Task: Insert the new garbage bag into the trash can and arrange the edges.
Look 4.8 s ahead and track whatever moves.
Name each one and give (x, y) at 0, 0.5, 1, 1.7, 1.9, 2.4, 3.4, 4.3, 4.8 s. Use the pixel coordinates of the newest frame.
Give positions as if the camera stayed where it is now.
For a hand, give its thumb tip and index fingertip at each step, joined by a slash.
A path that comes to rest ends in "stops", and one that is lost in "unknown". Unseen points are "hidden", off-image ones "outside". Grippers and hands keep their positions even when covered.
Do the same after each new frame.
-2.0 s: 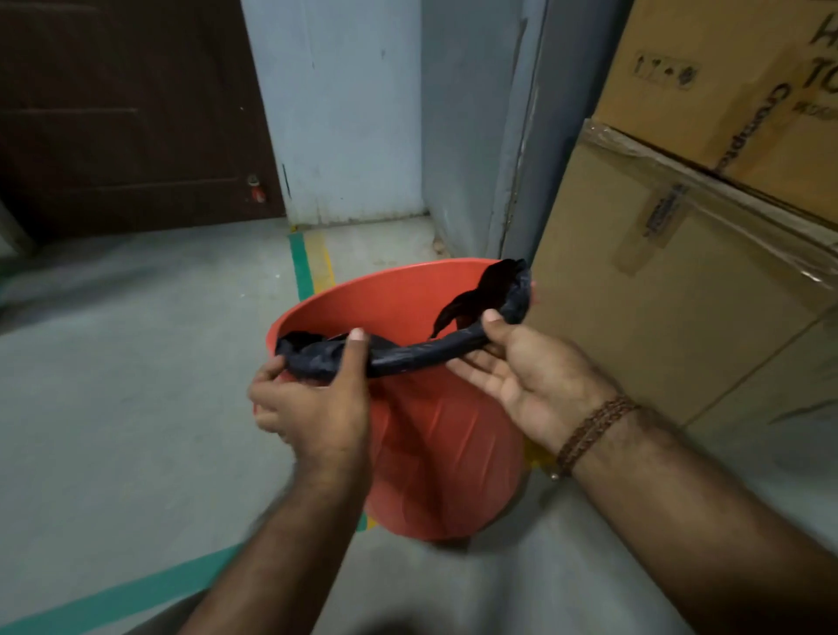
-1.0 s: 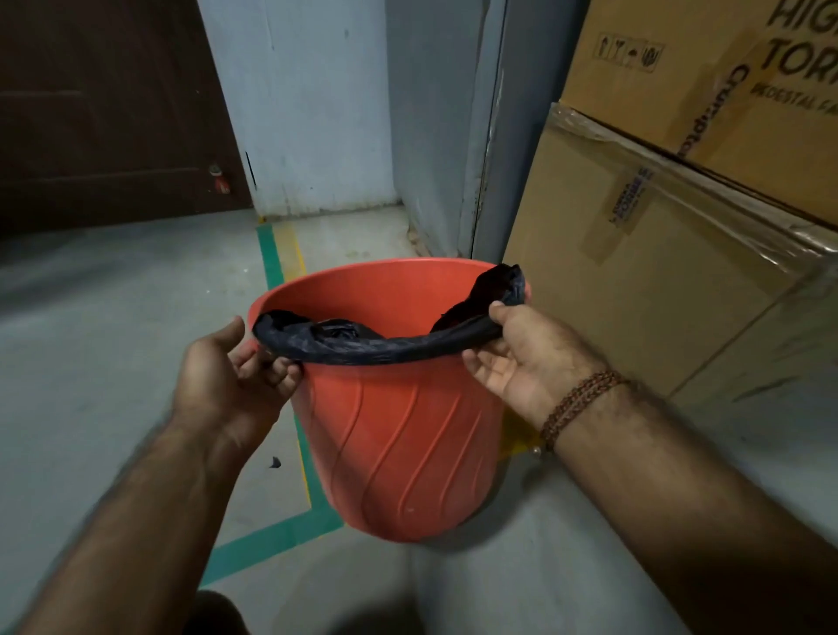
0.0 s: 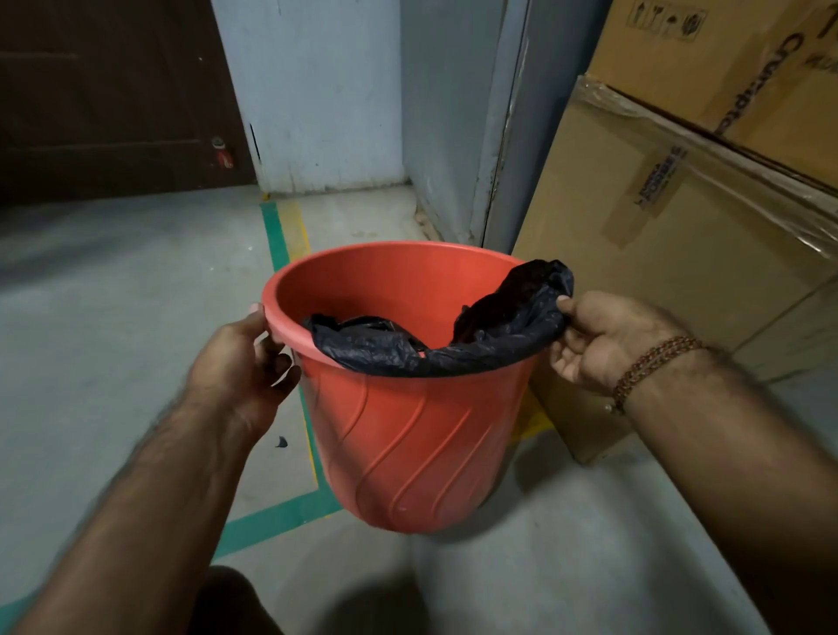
red plastic trash can: (412, 386) (407, 393) (392, 396) (393, 382) (388, 377) (392, 378) (401, 375) (403, 379) (407, 378)
black garbage bag: (448, 351) (445, 359) (438, 386) (438, 339) (424, 326) (426, 321) (437, 310) (430, 316) (438, 313)
left hand: (274, 306)/(285, 307) (267, 305)/(271, 306) (230, 313)/(258, 322) (344, 297)/(269, 291) (325, 276)/(257, 280) (335, 274)/(259, 308) (333, 342)/(336, 311) (317, 355)/(320, 332) (328, 351)/(334, 337)
right hand: (550, 304)/(548, 308) (544, 307)/(538, 308) (521, 310)/(530, 333) (545, 289)/(543, 296) (545, 298)/(539, 297) (459, 314)/(464, 310) (491, 301)/(497, 287) (503, 299)/(501, 282) (509, 302)/(509, 287)

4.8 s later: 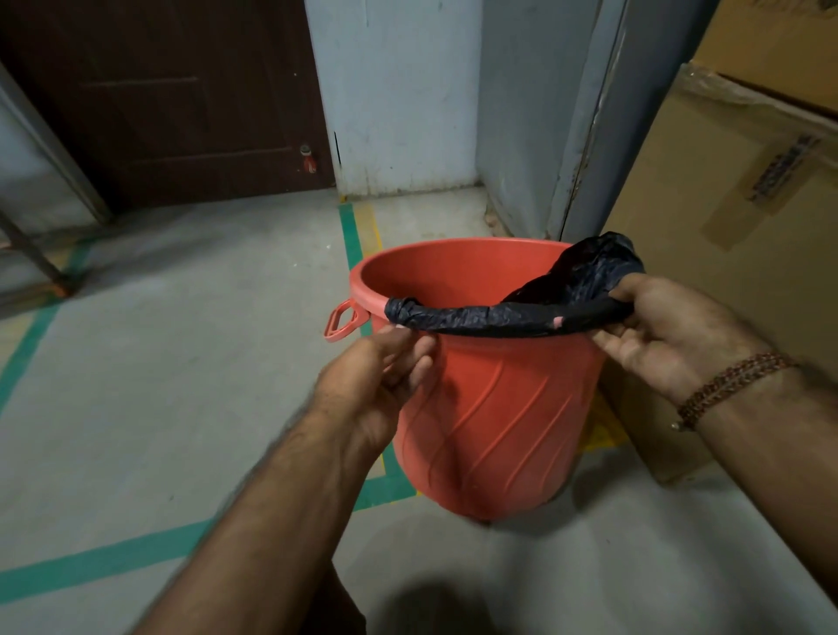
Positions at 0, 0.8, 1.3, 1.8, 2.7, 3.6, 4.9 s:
red plastic trash can: (490, 371) (495, 366) (481, 369) (453, 373) (488, 369) (496, 365) (535, 363)
black garbage bag: (524, 309) (557, 276) (539, 290) (493, 288) (524, 289) (528, 286) (578, 292)
left hand: (415, 340)/(420, 327) (486, 320)/(479, 319) (441, 272)/(388, 273) (395, 324)/(383, 334) (380, 345)/(367, 338) (380, 356)/(383, 338) (508, 338)/(498, 344)
right hand: (600, 300)/(601, 285) (506, 294)/(503, 315) (466, 329)/(475, 333) (468, 337)/(468, 326) (508, 324)/(509, 303) (521, 320)/(522, 302) (531, 350)/(532, 344)

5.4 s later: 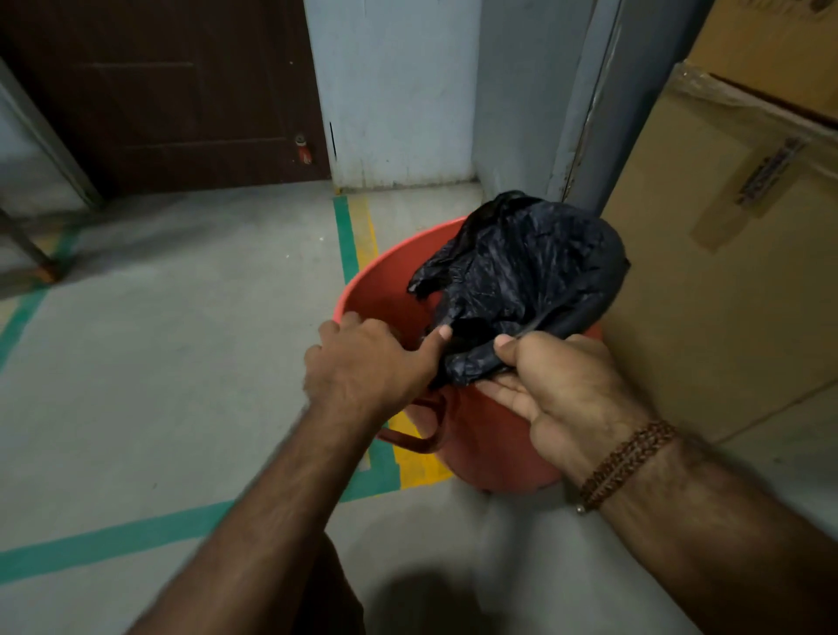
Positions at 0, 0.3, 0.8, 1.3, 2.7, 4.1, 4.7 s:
red plastic trash can: (482, 364) (475, 365) (499, 366) (505, 364) (517, 358) (520, 336) (517, 336)
black garbage bag: (519, 281) (504, 287) (514, 288) (505, 288) (518, 289) (533, 280) (536, 283)
left hand: (448, 326)/(392, 350) (415, 331)/(394, 358) (365, 333)/(339, 306) (342, 362)/(333, 322) (380, 312)/(401, 333) (507, 341)/(514, 343) (495, 323)/(459, 328)
right hand: (493, 348)/(504, 327) (486, 354)/(502, 332) (514, 345)/(517, 318) (527, 348)/(524, 323) (582, 327)/(566, 309) (524, 327)/(509, 358) (518, 357)/(519, 366)

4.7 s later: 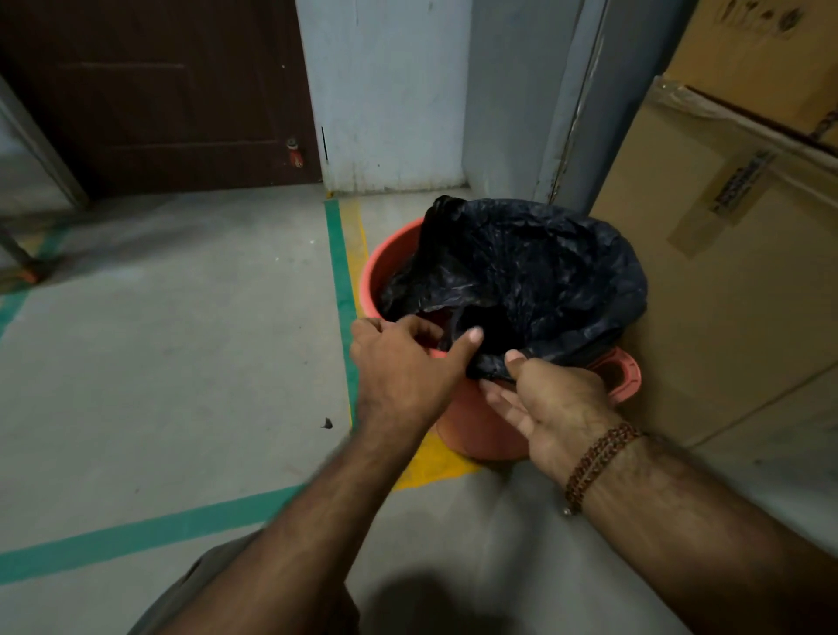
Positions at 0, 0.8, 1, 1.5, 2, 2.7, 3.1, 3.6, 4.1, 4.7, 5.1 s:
red plastic trash can: (500, 338) (503, 340) (509, 341) (503, 343) (502, 343) (509, 344) (495, 345) (502, 344) (509, 344) (516, 344) (503, 341)
black garbage bag: (519, 285) (512, 277) (513, 279) (503, 288) (499, 289) (510, 292) (499, 292) (508, 294) (516, 295) (521, 294) (504, 291)
left hand: (478, 324)/(444, 330) (428, 336)/(439, 329) (432, 334)/(439, 322) (426, 334)/(432, 325) (357, 333)/(360, 325) (380, 356)/(396, 342) (396, 354)/(417, 340) (420, 358)/(442, 340) (423, 368)/(427, 352) (469, 337)/(471, 339) (461, 341)/(453, 329)
right hand: (501, 358)/(502, 367) (511, 346)/(517, 350) (513, 348)/(517, 351) (516, 353)/(523, 353) (531, 366)/(530, 357) (557, 371)/(554, 370) (567, 357)/(565, 355) (518, 366)/(505, 372) (547, 358)/(538, 355) (574, 347)/(559, 343) (564, 359)/(554, 352)

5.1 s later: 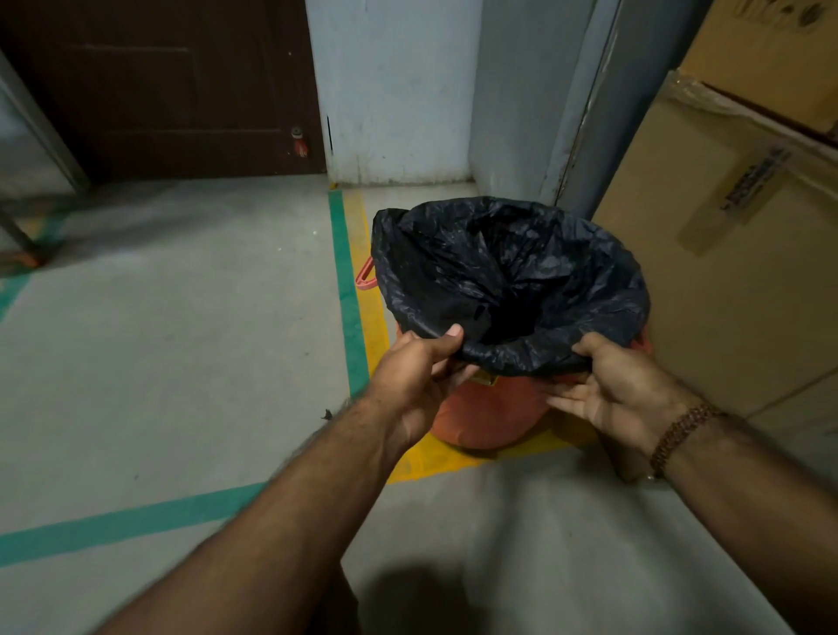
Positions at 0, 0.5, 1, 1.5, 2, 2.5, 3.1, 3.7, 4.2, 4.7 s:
red plastic trash can: (508, 335) (505, 333) (498, 334) (495, 337) (492, 337) (488, 333) (491, 334) (490, 337) (491, 343) (488, 344)
black garbage bag: (511, 284) (507, 285) (503, 289) (505, 292) (500, 289) (493, 284) (498, 287) (499, 290) (498, 294) (494, 295)
left hand: (466, 334)/(458, 321) (484, 351)/(478, 339) (498, 355)/(480, 358) (434, 325)/(435, 347) (442, 348)/(439, 335) (431, 324)/(445, 327) (477, 346)/(476, 359) (387, 320)/(381, 331) (383, 343)/(373, 339) (379, 334)/(365, 334)
right hand: (569, 354)/(559, 347) (524, 340)/(507, 366) (498, 368)/(502, 365) (511, 374)/(510, 362) (526, 372)/(525, 362) (539, 343)/(542, 359) (494, 372)/(490, 364) (523, 375)/(514, 368) (527, 380)/(520, 375) (533, 379)/(524, 376)

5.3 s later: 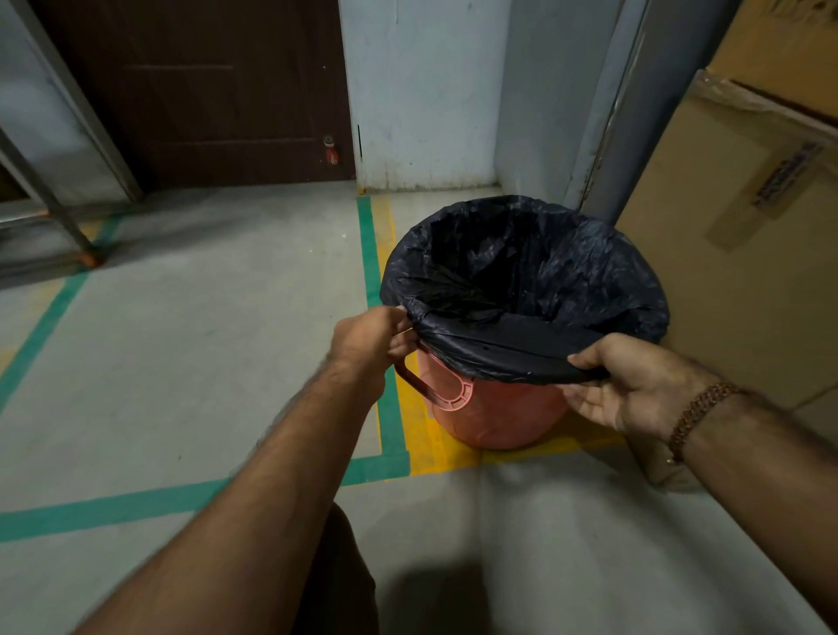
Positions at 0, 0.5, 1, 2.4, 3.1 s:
left hand: (401, 327)/(401, 320) (416, 297)/(423, 313) (412, 296)/(375, 319) (416, 296)/(420, 304) (427, 291)/(416, 302)
right hand: (566, 369)/(559, 363) (573, 370)/(569, 362) (586, 370)/(585, 363) (564, 352)/(574, 381) (587, 372)/(583, 363)

